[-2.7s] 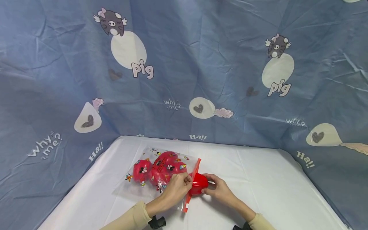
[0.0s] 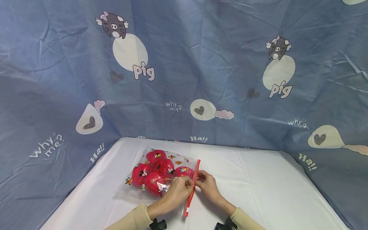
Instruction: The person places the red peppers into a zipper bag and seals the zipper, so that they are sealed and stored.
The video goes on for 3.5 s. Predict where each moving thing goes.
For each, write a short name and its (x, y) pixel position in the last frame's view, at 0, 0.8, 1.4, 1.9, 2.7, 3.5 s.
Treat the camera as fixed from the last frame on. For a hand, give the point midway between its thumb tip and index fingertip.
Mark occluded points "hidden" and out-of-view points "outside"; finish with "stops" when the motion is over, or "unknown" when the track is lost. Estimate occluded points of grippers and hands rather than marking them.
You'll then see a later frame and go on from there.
left hand: (189, 187) (189, 188) (188, 190) (184, 216) (185, 211) (186, 209)
right hand: (189, 177) (194, 177) (195, 188) (189, 203) (188, 210) (193, 183)

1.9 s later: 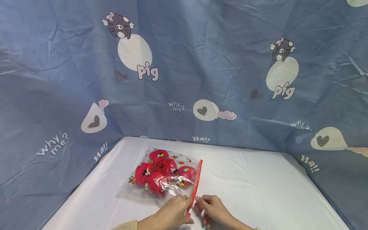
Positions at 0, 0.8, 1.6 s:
right hand: (192, 203) (190, 210) (195, 183)

